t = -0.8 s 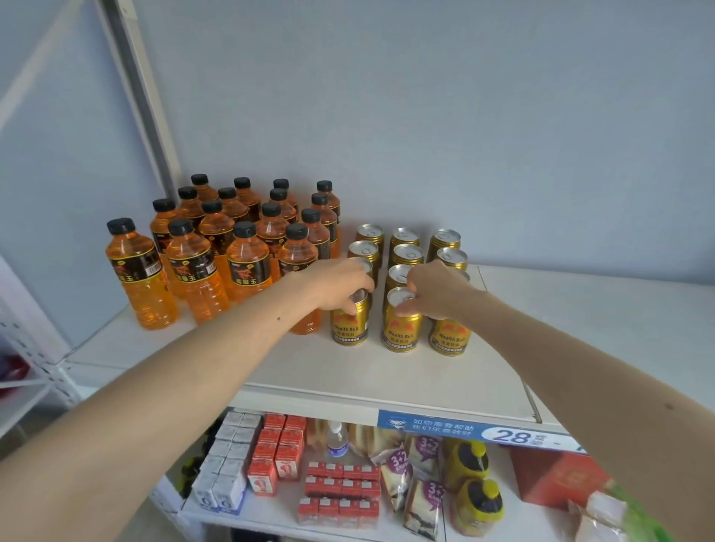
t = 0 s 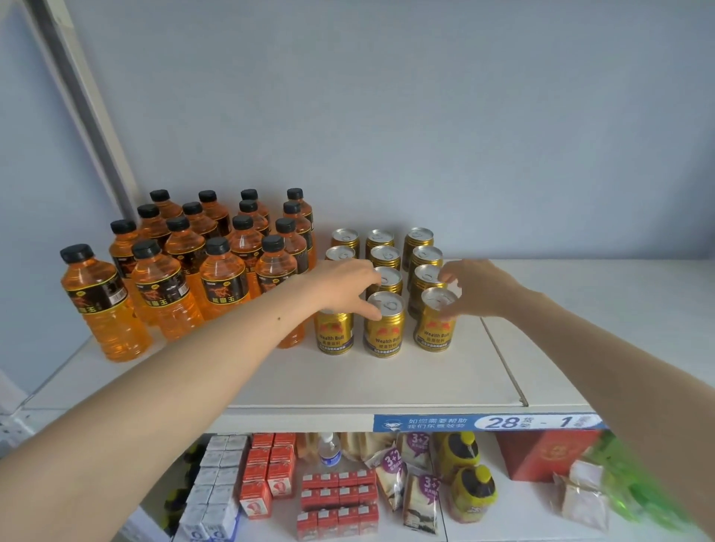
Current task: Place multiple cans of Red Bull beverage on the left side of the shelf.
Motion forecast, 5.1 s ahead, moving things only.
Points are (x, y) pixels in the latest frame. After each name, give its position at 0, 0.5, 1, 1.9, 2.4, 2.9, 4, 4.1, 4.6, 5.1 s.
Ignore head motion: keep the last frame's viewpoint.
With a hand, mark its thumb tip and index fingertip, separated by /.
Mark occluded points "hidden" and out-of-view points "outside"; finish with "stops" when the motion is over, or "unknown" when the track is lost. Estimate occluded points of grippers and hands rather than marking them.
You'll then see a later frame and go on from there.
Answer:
left hand: (382, 313)/(380, 280) (396, 318)/(403, 294) (395, 321)/(403, 293) (398, 281)/(388, 276) (400, 264)/(382, 259) (402, 259)/(390, 253) (393, 241)/(381, 235) (393, 241)/(380, 234) (364, 238)/(347, 231) (356, 253)/(344, 242)
right hand: (435, 316)/(437, 279) (427, 318)/(443, 298) (429, 320)/(441, 293) (426, 285)/(437, 277) (426, 262)/(434, 250) (414, 254)/(427, 244) (415, 236)/(420, 231) (415, 236)/(419, 230) (394, 226)/(399, 216) (393, 232)/(399, 221)

